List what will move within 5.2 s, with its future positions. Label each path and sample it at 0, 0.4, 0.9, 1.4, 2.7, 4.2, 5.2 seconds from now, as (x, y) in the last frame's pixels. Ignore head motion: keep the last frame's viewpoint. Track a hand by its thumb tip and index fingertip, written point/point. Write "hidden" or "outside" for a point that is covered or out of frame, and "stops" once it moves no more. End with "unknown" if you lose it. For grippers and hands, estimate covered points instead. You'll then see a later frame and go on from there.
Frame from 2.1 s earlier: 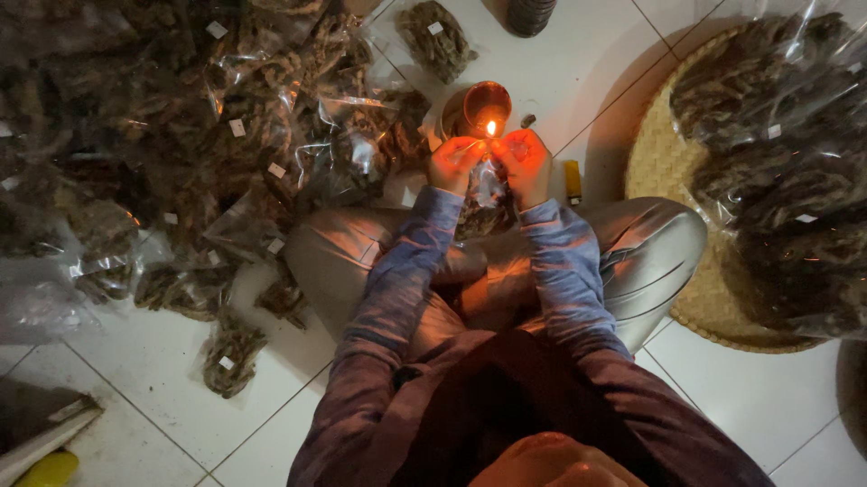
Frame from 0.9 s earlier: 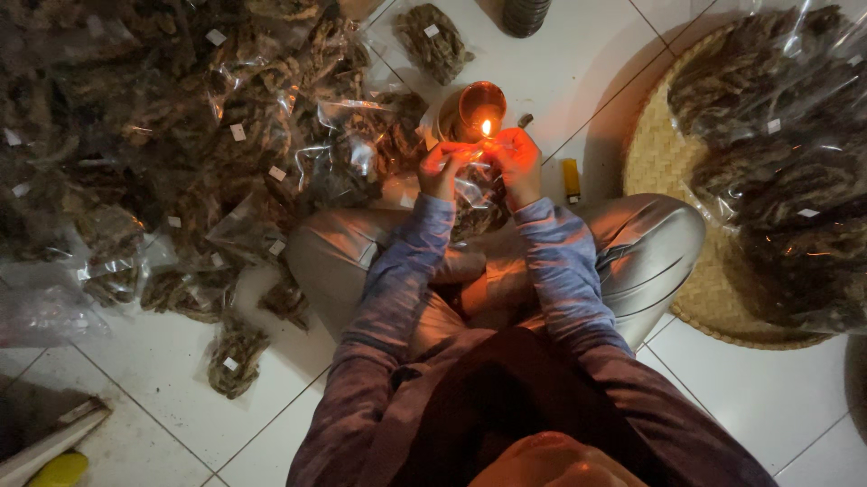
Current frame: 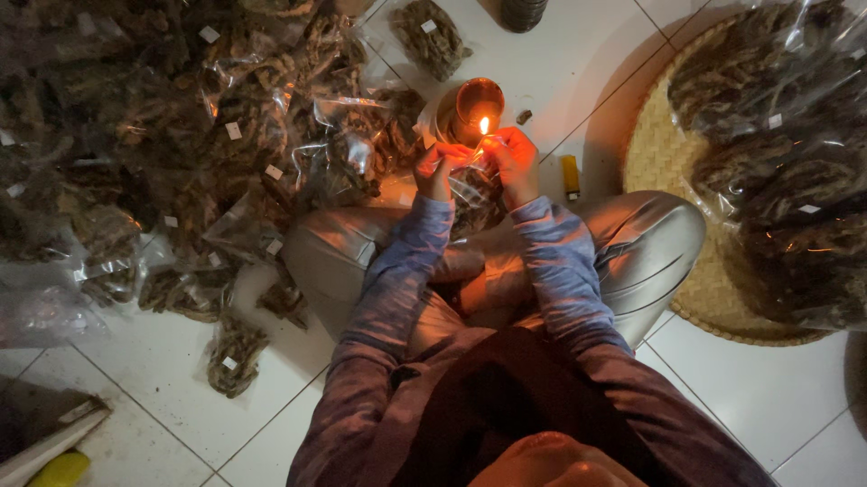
clear plastic bag of brown dried strips: (475, 198) (474, 199) (474, 201) (474, 202) (510, 244) (502, 209) (495, 201)
left hand: (455, 157)/(460, 155) (453, 160)/(457, 158) (450, 164)/(451, 162) (448, 166)/(449, 165) (491, 207)/(496, 208) (469, 172)/(499, 173) (480, 148)/(478, 143)
right hand: (490, 140)/(488, 141) (490, 140)/(488, 144) (488, 140)/(485, 144) (489, 141)/(483, 145) (523, 234)/(527, 209) (504, 190)/(514, 181) (509, 151)/(506, 151)

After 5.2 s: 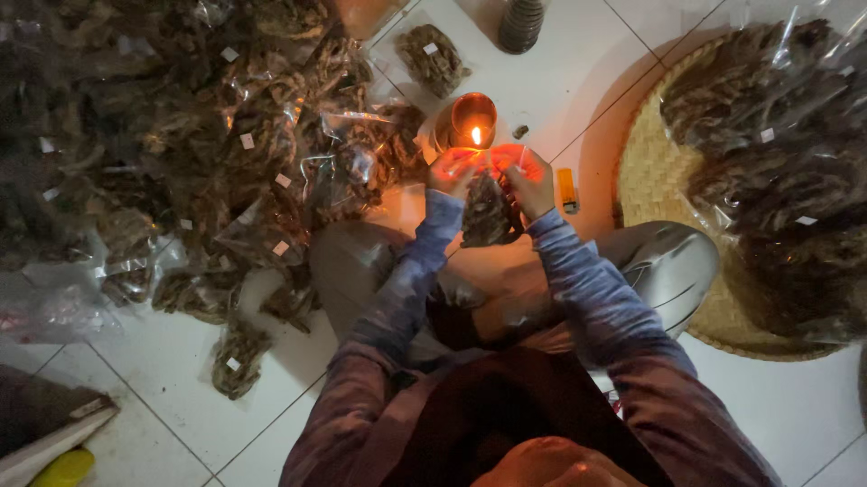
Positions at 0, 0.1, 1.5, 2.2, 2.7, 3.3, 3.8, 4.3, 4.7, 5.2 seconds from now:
clear plastic bag of brown dried strips: (489, 210) (491, 210) (495, 198) (498, 193) (501, 190) (504, 190) (507, 191) stops
right hand: (501, 164)/(499, 165) (502, 162)/(500, 164) (500, 157)/(498, 156) (505, 154)/(503, 155) (511, 154)/(509, 153) (519, 152)/(516, 154) (525, 151)/(523, 153) (532, 154)/(528, 156) (538, 159)/(532, 161) (548, 161)/(542, 162)

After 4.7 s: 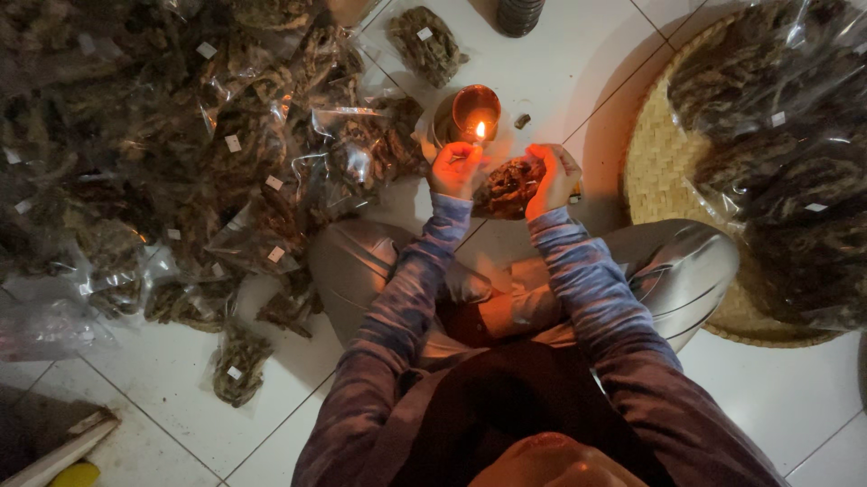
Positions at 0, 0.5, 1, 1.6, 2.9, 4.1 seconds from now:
clear plastic bag of brown dried strips: (511, 187) (511, 188) (510, 195) (478, 210) hidden hidden
clear plastic bag of brown dried strips: (795, 183) (795, 183) (795, 183) (795, 183) (774, 173) (563, 186)
left hand: (476, 149)/(473, 149) (477, 149)/(477, 147) (482, 157)/(481, 152) (458, 187)/(451, 179) (308, 186)/(303, 181) (502, 216)/(506, 179)
right hand: (541, 149)/(535, 152) (552, 152)/(545, 152) (553, 161)/(552, 158) (524, 180)/(527, 176) (758, 163)/(827, 192) (600, 163)/(586, 154)

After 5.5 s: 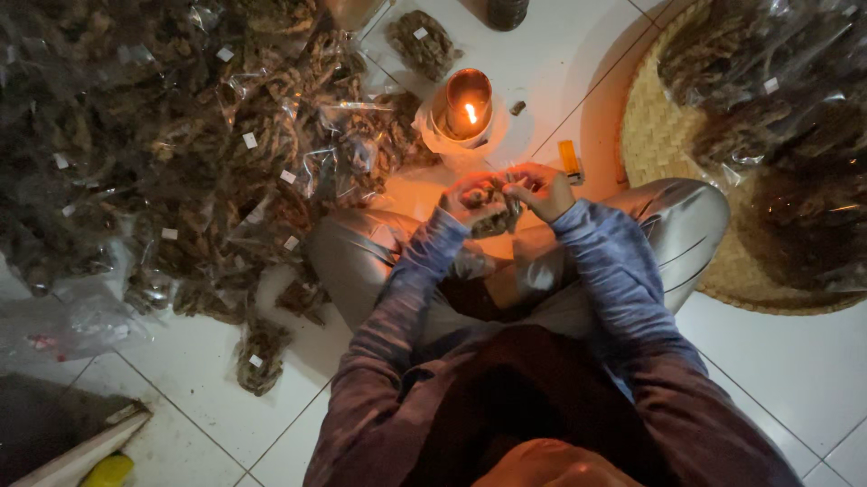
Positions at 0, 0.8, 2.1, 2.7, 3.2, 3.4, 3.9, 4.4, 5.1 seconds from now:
clear plastic bag of brown dried strips: (490, 207) (489, 215) (487, 228) (488, 229) (484, 190) (486, 182) (486, 179) (484, 179) (479, 177)
left hand: (498, 211)/(494, 179) (459, 178)/(476, 166) (475, 190)/(478, 176) (483, 195)/(482, 188) (473, 142)/(468, 139) (472, 138)/(469, 139) (473, 142)/(468, 140) (473, 138)/(469, 136) (465, 143)/(462, 139)
right hand: (507, 190)/(509, 177) (516, 176)/(503, 169) (525, 191)/(516, 191) (498, 193)/(495, 187) (486, 142)/(491, 138) (486, 135)/(493, 131) stops

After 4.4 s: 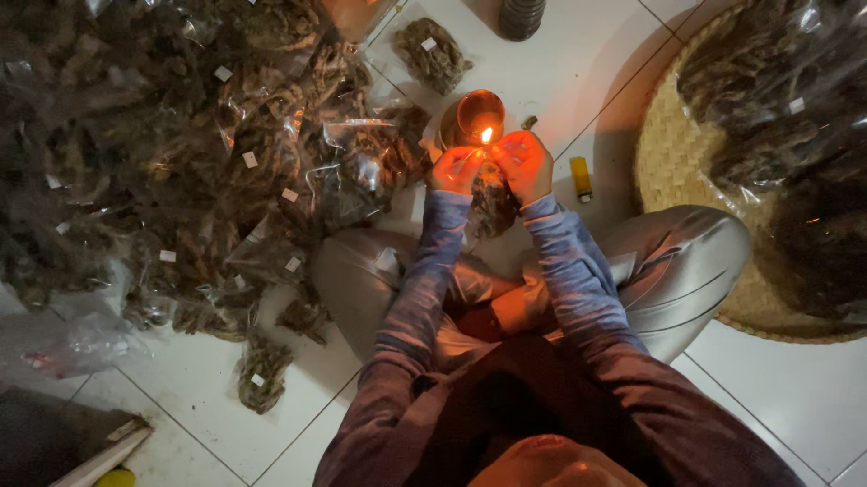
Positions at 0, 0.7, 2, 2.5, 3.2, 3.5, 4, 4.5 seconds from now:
clear plastic bag of brown dried strips: (492, 202) (487, 200) (481, 196) (480, 197) (476, 197) (474, 197) (472, 199) (479, 196)
left hand: (479, 152)/(475, 149) (471, 157)/(468, 152) (459, 162)/(457, 157) (455, 161)/(453, 156) (449, 162)/(448, 160) (446, 165)/(447, 163) (444, 167)/(445, 164) (453, 159)/(453, 156)
right hand: (496, 148)/(503, 143) (493, 148)/(499, 145) (492, 146)/(495, 143) (492, 146)/(493, 143) (489, 145)/(488, 144) (486, 147)/(486, 145) (482, 147)/(482, 145) (494, 143)/(495, 142)

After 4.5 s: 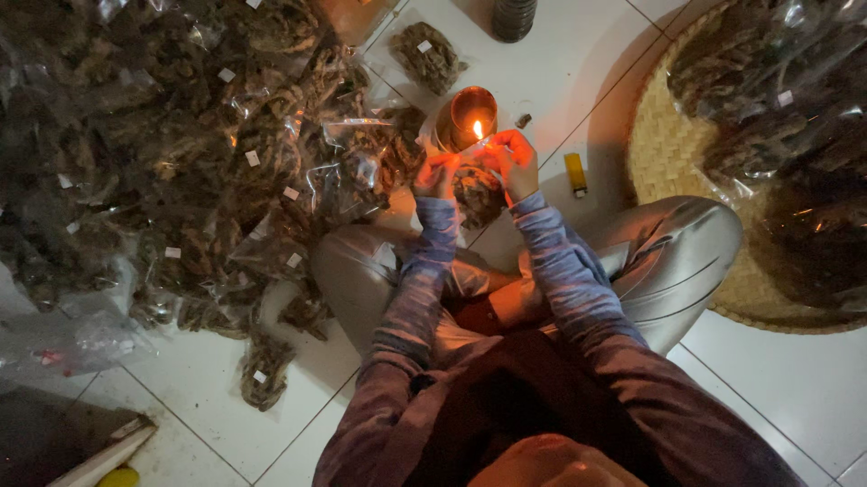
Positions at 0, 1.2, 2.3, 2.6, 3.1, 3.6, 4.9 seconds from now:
clear plastic bag of brown dried strips: (477, 195) (487, 199) (492, 182) (492, 180) (497, 179) (495, 173) (505, 171)
left hand: (452, 159)/(451, 156) (472, 162)/(467, 160) (473, 137)/(468, 136) (473, 132)/(467, 130) stops
right hand: (492, 144)/(493, 143) (518, 137)/(507, 140) (507, 122)/(505, 124) (507, 120)/(506, 120) (513, 120)/(511, 120) (518, 115)/(515, 117) (538, 113)/(535, 117)

